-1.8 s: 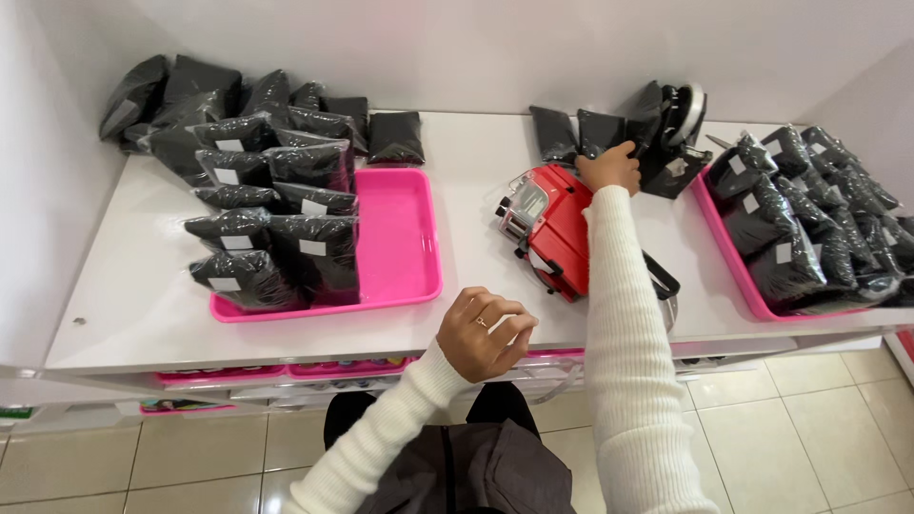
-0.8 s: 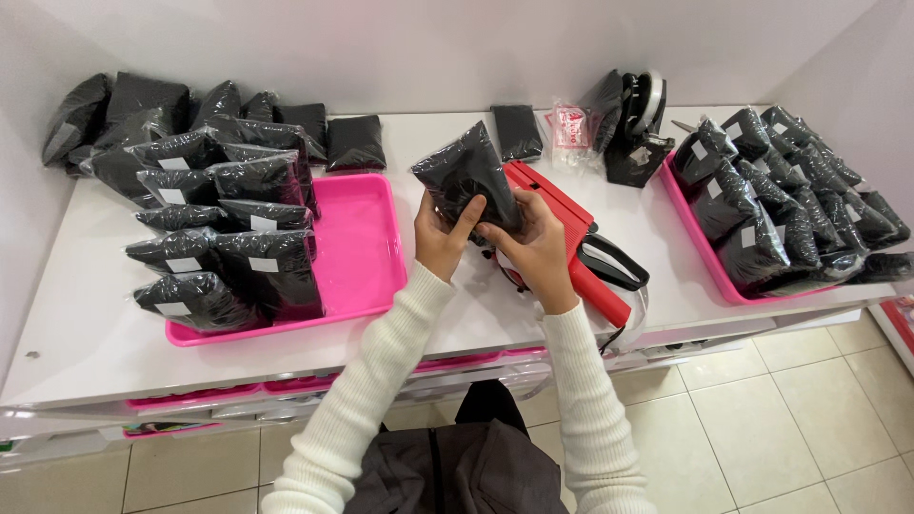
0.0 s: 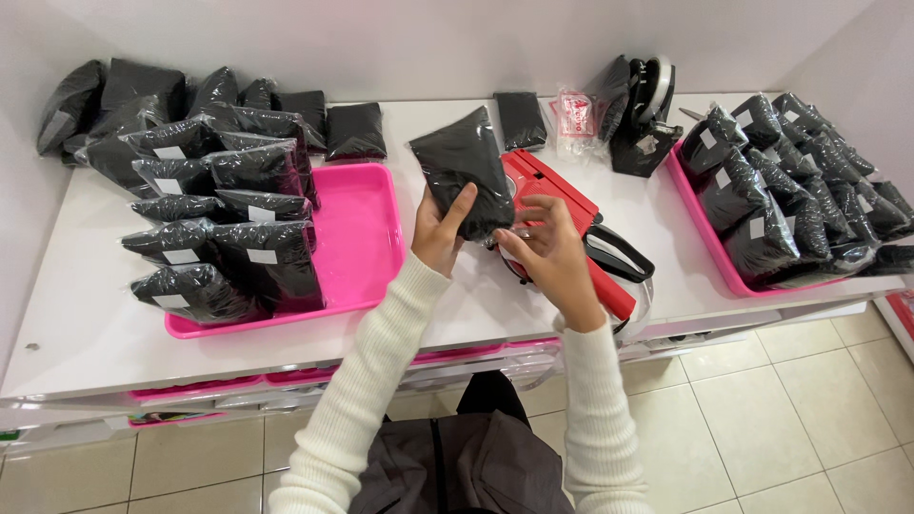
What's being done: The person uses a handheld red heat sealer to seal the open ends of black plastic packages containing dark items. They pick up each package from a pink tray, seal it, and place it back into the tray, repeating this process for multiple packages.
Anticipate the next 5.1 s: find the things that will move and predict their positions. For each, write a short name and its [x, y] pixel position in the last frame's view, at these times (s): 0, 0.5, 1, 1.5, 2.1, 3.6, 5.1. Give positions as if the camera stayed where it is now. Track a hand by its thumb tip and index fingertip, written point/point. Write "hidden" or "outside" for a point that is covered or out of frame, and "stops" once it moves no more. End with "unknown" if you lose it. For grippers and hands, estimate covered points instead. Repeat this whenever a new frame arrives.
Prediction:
red handheld label gun: [560, 203] [544, 218] [562, 207] [634, 198] [609, 228] [591, 261] [646, 241]
black plastic-wrapped package: [464, 171] [444, 176] [453, 197] [480, 186] [467, 168] [456, 170] [470, 181]
left hand: [477, 184]/[460, 159] [454, 183]/[430, 169] [447, 191]/[410, 175] [481, 200]/[454, 164] [461, 189]/[436, 167] [437, 186]/[416, 174] [453, 196]/[437, 176]
right hand: [497, 234]/[526, 201] [573, 287]/[593, 246] [571, 285]/[593, 263] [564, 275]/[588, 245] [594, 331]/[576, 310] [582, 343]/[578, 330] [617, 343]/[599, 340]

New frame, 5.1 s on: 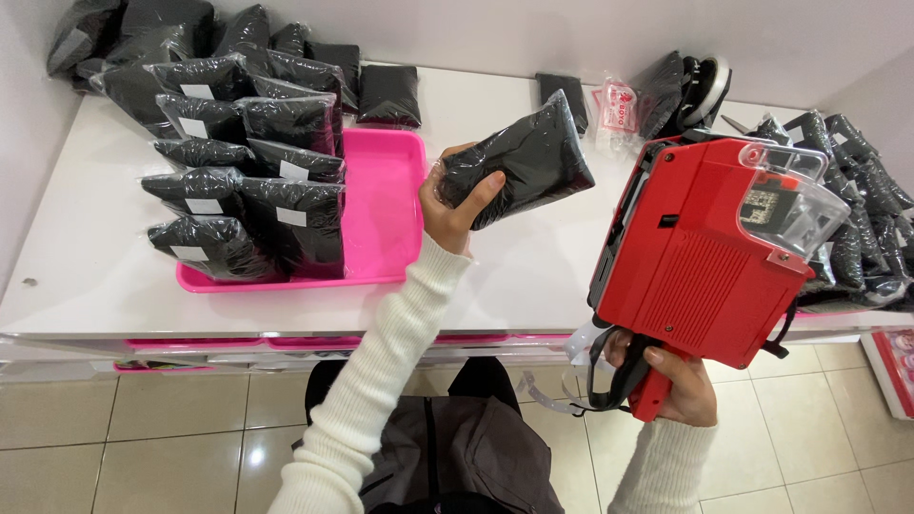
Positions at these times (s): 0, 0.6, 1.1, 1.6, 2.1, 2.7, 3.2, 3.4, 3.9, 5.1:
red handheld label gun: [707, 250] [670, 247] [683, 244] [695, 244] [691, 235] [711, 220] [677, 226] [641, 237] [626, 230] [647, 184]
black plastic-wrapped package: [517, 163] [514, 162] [517, 163] [519, 164] [522, 165] [519, 166] [517, 164] [512, 166] [506, 174] [508, 203]
left hand: [498, 176]/[481, 152] [500, 177]/[480, 151] [500, 177]/[481, 151] [502, 179]/[482, 151] [502, 180]/[482, 153] [507, 176]/[486, 155] [504, 177]/[486, 151] [503, 176]/[484, 151] [514, 177]/[495, 154] [553, 229]/[571, 231]
right hand: [647, 349]/[626, 344] [604, 348]/[605, 324] [611, 341]/[608, 317] [604, 341]/[596, 323] [608, 331]/[610, 302] [596, 318]/[626, 277] [611, 314]/[670, 280] [600, 319]/[652, 284] [592, 311]/[632, 296] [577, 255]/[575, 266]

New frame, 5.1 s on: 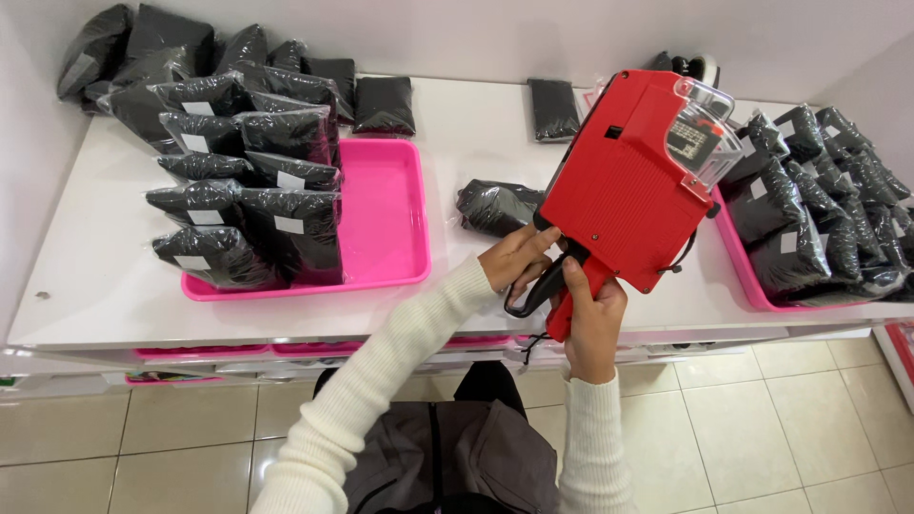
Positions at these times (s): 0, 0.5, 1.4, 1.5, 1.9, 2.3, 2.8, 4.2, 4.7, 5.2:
red handheld label gun: [636, 183] [643, 181] [651, 205] [652, 206] [655, 211] [656, 223] [672, 221] [584, 240] [561, 245] [549, 248]
left hand: [547, 230]/[566, 232] [560, 236]/[560, 230] [545, 229]/[561, 235] [548, 243]/[554, 242] [553, 265]/[554, 250] [555, 285]/[558, 260] [554, 256]/[564, 232] [590, 353]/[577, 333] [573, 341]/[561, 325] [526, 337]/[540, 318]
right hand: [570, 255]/[569, 266] [580, 265]/[582, 250] [590, 293]/[590, 270] [596, 296]/[588, 282] [595, 302]/[584, 286] [609, 323]/[593, 291] [586, 315]/[575, 297] [581, 338]/[587, 340] [576, 335]/[584, 325] [562, 344]/[586, 325]

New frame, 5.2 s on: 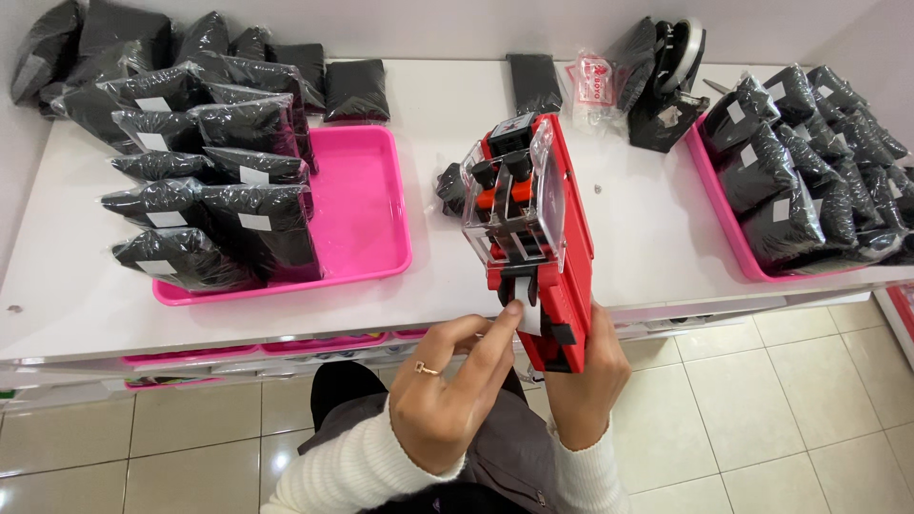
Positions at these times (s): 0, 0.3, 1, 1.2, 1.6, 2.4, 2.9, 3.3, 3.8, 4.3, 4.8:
red handheld label gun: [533, 231] [527, 232] [551, 227] [606, 247] [683, 251] [635, 295] [610, 293] [624, 281] [566, 207] [557, 205] [527, 210]
black plastic-wrapped package: [451, 190] [451, 190] [451, 190] [451, 190] [491, 199] [471, 200] [449, 223] [426, 234] [416, 285] [402, 300] [410, 284]
left hand: [501, 327]/[514, 307] [532, 333]/[518, 317] [509, 349]/[500, 328] [473, 251]/[470, 237] [506, 211]/[455, 156] [478, 221]/[449, 195] [468, 240]/[434, 215] [417, 257]/[385, 230] [391, 318]/[361, 279] [393, 331]/[365, 294] [426, 315]/[392, 287]
right hand: [550, 329]/[573, 308] [551, 329]/[568, 305] [544, 315]/[573, 303] [563, 320]/[573, 304] [611, 348]/[591, 327] [580, 354]/[575, 343] [571, 362]/[591, 317] [590, 347]/[618, 315] [594, 275]/[619, 244] [579, 293]/[611, 240] [474, 297]/[470, 267]

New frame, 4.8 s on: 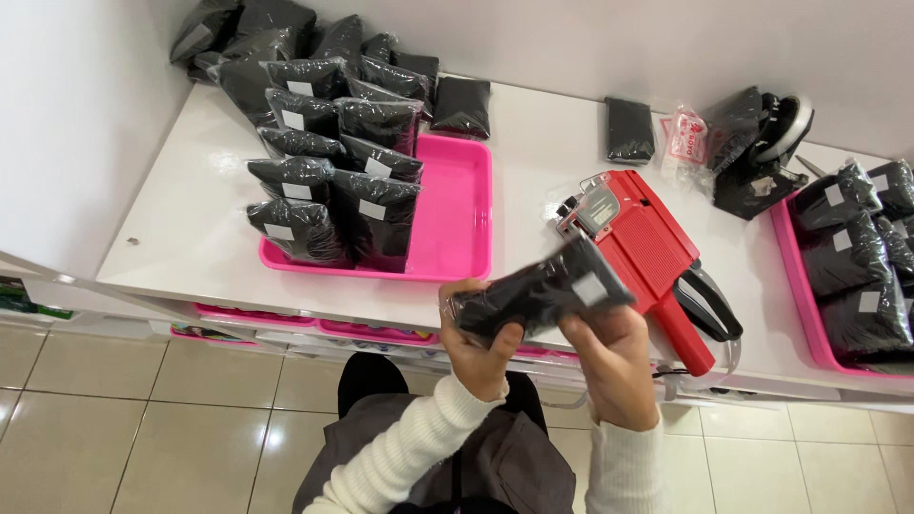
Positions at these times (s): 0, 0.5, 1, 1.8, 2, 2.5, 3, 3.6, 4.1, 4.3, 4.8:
red handheld label gun: [636, 243] [636, 243] [636, 243] [636, 243] [636, 243] [638, 247] [632, 244] [639, 244] [639, 244] [635, 239] [760, 309]
black plastic-wrapped package: [543, 293] [455, 142] [463, 137] [472, 141] stops
black plastic-wrapped package: [628, 131] [628, 131] [628, 131] [612, 105] [594, 235] [561, 258] [555, 266] [580, 333] [535, 251] [527, 242] [555, 232]
left hand: [514, 325]/[481, 293] [489, 274]/[486, 263] [487, 267]/[484, 257] [500, 277]/[497, 269] [532, 279]/[507, 255] [557, 258]/[553, 236] [548, 278]/[545, 239] [577, 337]/[585, 280] [532, 257]/[529, 224] [529, 260]/[510, 230] [540, 265]/[525, 231]
right hand: [563, 318]/[559, 289] [464, 141]/[481, 121] [476, 117]/[493, 111] [631, 147]/[644, 86] [641, 256]/[593, 194] [646, 334]/[698, 278] [645, 312]/[682, 284] [611, 357]/[630, 297] [650, 333]/[686, 283] [661, 309]/[686, 283] [693, 375]/[696, 362]

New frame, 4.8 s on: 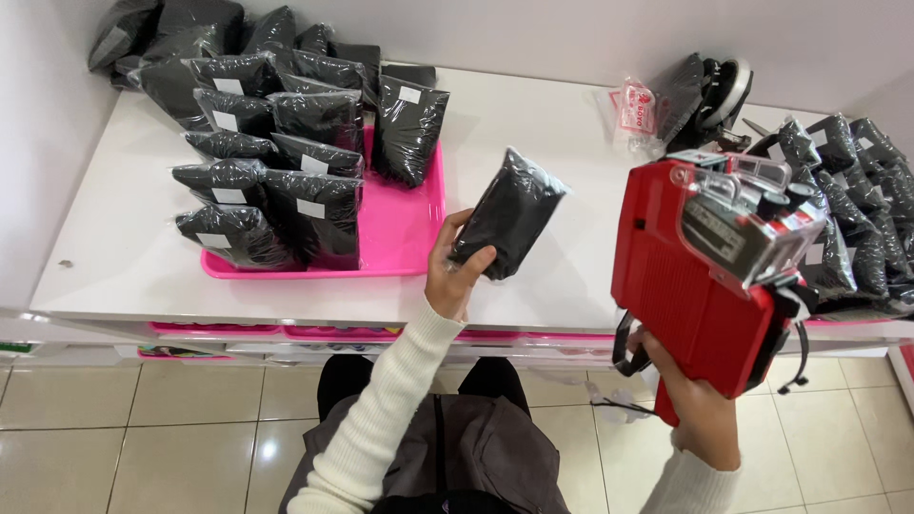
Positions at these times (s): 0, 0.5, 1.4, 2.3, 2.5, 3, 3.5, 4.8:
red handheld label gun: [703, 271] [653, 292] [604, 298] [597, 217] [596, 216] [594, 207] stops
black plastic-wrapped package: [507, 214] [498, 216] [483, 220] [473, 205] [471, 205] [454, 203] [398, 153] [402, 185]
black plastic-wrapped package: [408, 73] [408, 73] [408, 73] [408, 73] [408, 73] [408, 73] [408, 73] [491, 69]
left hand: [492, 248]/[476, 215] [474, 234]/[468, 209] [462, 234]/[462, 220] [443, 241]/[434, 212] [441, 242]/[431, 214] [440, 251]/[420, 219] [449, 237]/[433, 230] [461, 248]/[433, 233]
right hand: [649, 343]/[653, 329] [599, 352]/[602, 333] [596, 379]/[620, 354] [607, 293]/[642, 268] [603, 296]/[642, 265] [454, 230]/[461, 202] [398, 166]/[438, 121] [484, 66]/[515, 62]

